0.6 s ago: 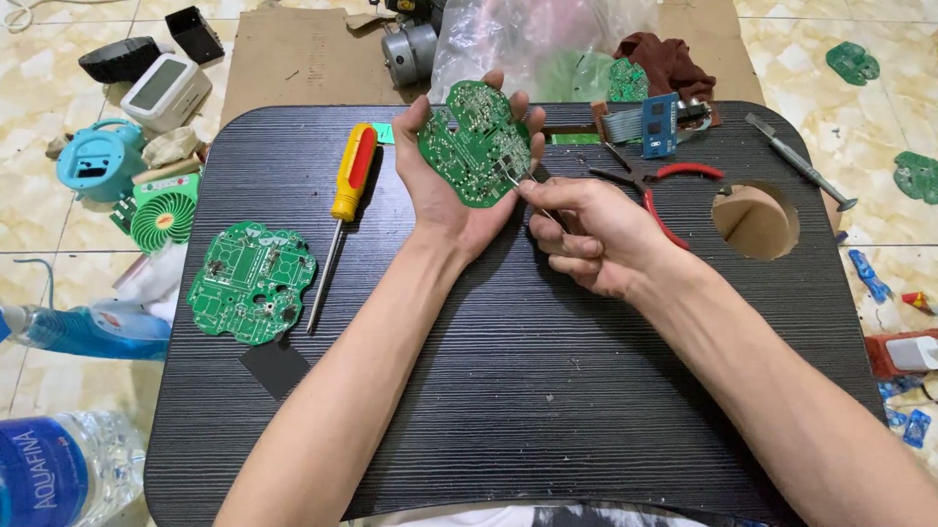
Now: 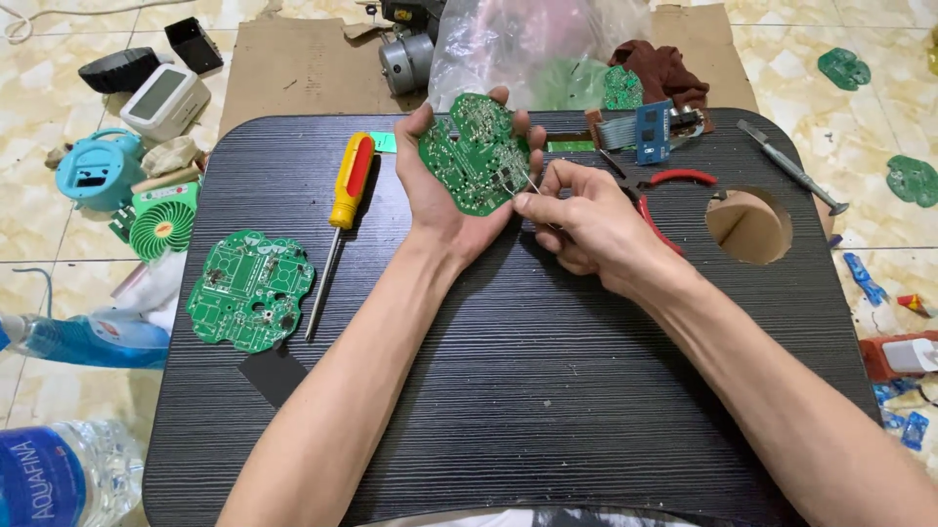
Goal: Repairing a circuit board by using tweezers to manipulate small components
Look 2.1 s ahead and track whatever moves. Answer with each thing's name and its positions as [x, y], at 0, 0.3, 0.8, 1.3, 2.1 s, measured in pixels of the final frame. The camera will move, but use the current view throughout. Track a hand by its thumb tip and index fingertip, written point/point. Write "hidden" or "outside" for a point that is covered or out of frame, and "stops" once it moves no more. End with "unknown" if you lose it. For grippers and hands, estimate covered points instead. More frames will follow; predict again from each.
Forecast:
thin metal tweezers: [532, 190] [535, 187] [528, 189] [526, 188] [516, 204]
left hand: [429, 108]/[502, 94] [424, 107]/[494, 88] [432, 102]/[506, 94] [427, 110]/[496, 92] [421, 121]/[481, 90]
right hand: [514, 195]/[552, 204] [515, 197]/[553, 208] [515, 205]/[554, 209] [507, 192]/[548, 203] [505, 185]/[528, 210]

